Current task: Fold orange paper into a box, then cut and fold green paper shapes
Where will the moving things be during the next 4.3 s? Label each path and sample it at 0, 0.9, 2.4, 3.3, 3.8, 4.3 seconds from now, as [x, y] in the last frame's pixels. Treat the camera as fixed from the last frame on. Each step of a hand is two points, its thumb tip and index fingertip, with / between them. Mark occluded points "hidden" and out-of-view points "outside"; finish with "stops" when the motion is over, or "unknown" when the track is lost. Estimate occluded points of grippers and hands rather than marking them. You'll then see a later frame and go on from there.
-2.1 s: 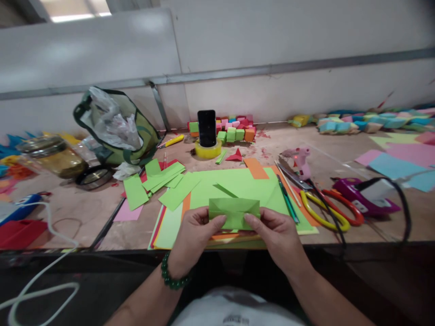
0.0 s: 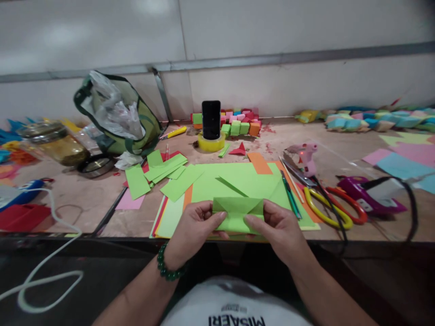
folded green paper: [238, 215] [237, 212] [237, 213] [236, 219] [229, 221] [240, 240]
left hand: [232, 214]/[232, 216] [231, 213]/[229, 217] [231, 215]/[228, 216] [214, 199]/[223, 221] [225, 211]/[225, 217] [238, 231]/[238, 228]
right hand: [245, 217]/[242, 211] [243, 218]/[242, 209] [245, 220]/[241, 205] [249, 229]/[240, 221] [247, 241]/[228, 228] [239, 223]/[243, 224]

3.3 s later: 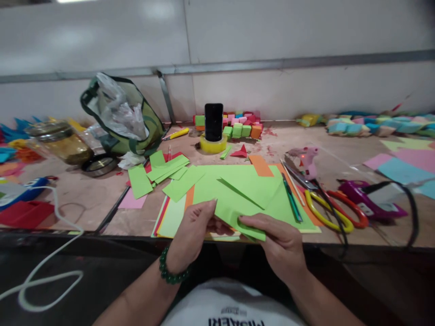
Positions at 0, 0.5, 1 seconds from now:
folded green paper: [238, 220] [231, 222] [241, 241]
left hand: [216, 200]/[225, 222] [226, 211]/[227, 218] [239, 231]/[240, 229]
right hand: [250, 230]/[242, 222] [248, 242]/[230, 229] [240, 224]/[245, 224]

